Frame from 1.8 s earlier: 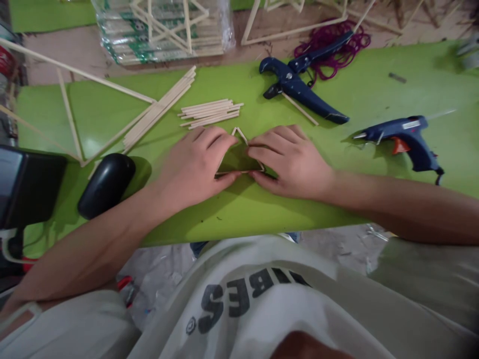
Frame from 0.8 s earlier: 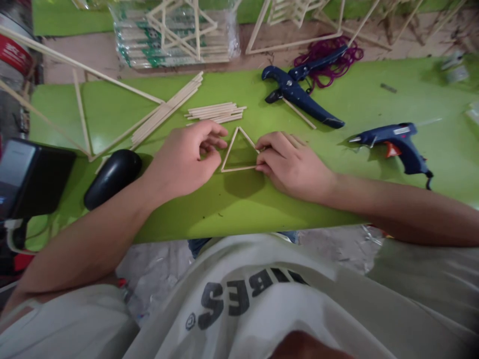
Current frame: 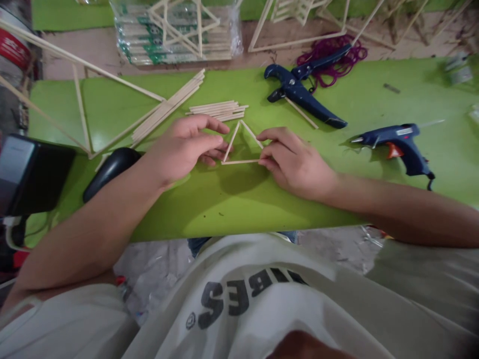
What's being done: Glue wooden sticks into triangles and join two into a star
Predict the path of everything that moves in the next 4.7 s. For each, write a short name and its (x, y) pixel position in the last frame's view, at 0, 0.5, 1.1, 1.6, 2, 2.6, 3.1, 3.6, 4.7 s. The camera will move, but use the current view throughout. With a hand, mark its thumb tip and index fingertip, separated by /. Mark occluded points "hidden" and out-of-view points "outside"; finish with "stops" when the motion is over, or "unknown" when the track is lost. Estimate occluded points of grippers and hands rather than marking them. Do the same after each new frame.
left hand: (225, 138)/(229, 135) (227, 157)/(225, 138) (229, 174)/(237, 149) (229, 166)/(237, 145) (230, 163)/(235, 147) (232, 163)/(236, 146) (233, 163)/(236, 148) (233, 163)/(236, 148) (233, 162)/(235, 141)
right hand: (264, 159)/(262, 161) (261, 168)/(257, 151) (260, 166)/(257, 158) (261, 163)/(255, 156) (260, 162)/(257, 155) (258, 165)/(248, 150) (258, 164)/(248, 148) (258, 164)/(248, 151) (256, 164)/(250, 147)

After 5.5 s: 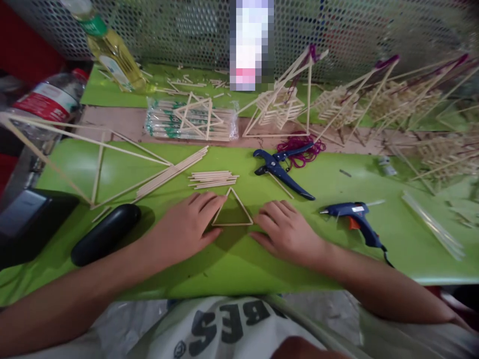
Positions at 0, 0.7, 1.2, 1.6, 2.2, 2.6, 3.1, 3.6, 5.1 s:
right hand: (252, 230)/(258, 229) (255, 238)/(257, 244) (259, 231)/(254, 234) (254, 234)/(256, 230) (243, 226)/(245, 212) (245, 226)/(244, 209) (245, 224)/(243, 209) (246, 229)/(243, 215) (245, 221)/(242, 211)

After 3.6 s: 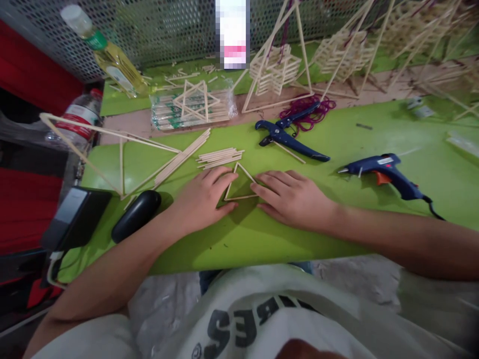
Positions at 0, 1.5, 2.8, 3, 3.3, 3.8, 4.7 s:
right hand: (258, 201)/(254, 187) (256, 193)/(251, 184) stops

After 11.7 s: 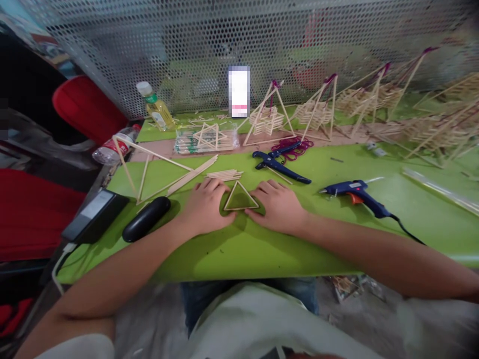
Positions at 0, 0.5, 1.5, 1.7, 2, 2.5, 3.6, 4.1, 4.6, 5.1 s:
left hand: (235, 211)/(230, 194) (232, 207)/(230, 195) (234, 211)/(232, 202) (235, 211)/(232, 201) (233, 209)/(232, 202) (232, 209)/(233, 195) (233, 211)/(232, 191) (234, 211)/(236, 192) (235, 210)/(236, 193) (234, 220)/(235, 194)
right hand: (248, 208)/(252, 198) (247, 208)/(250, 199) (248, 208)/(248, 197) (248, 209)/(249, 199) (248, 208)/(249, 198) (243, 202)/(245, 192) (241, 206)/(239, 185) (240, 204)/(240, 185) (241, 207)/(240, 186) (243, 214)/(243, 199)

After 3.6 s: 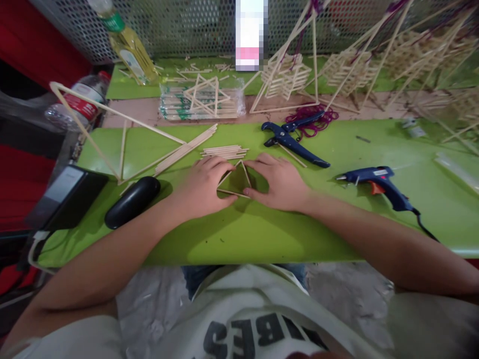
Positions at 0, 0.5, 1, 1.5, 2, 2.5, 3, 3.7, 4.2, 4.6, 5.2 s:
small wooden stick triangle: (237, 182) (237, 183) (237, 184) (238, 186) (240, 187) (241, 189) (242, 193) (241, 193) (241, 192) (241, 191) (250, 166)
left hand: (234, 195)/(234, 171) (236, 195)/(239, 173) (236, 194)/(238, 174) (235, 206)/(238, 176) (236, 210)/(236, 184) (238, 214)/(238, 188) (232, 192)/(233, 182) (232, 202)/(237, 183) (231, 207)/(238, 182) (233, 202)/(238, 180) (223, 180)/(223, 177)
right hand: (244, 189)/(242, 164) (243, 188)/(243, 164) (243, 191)/(243, 166) (246, 200)/(247, 182) (249, 199)/(251, 199) (252, 201)/(252, 204) (261, 202)/(257, 197) (262, 203)/(263, 201) (262, 201)/(260, 204) (263, 197)/(259, 196) (269, 186)/(267, 193)

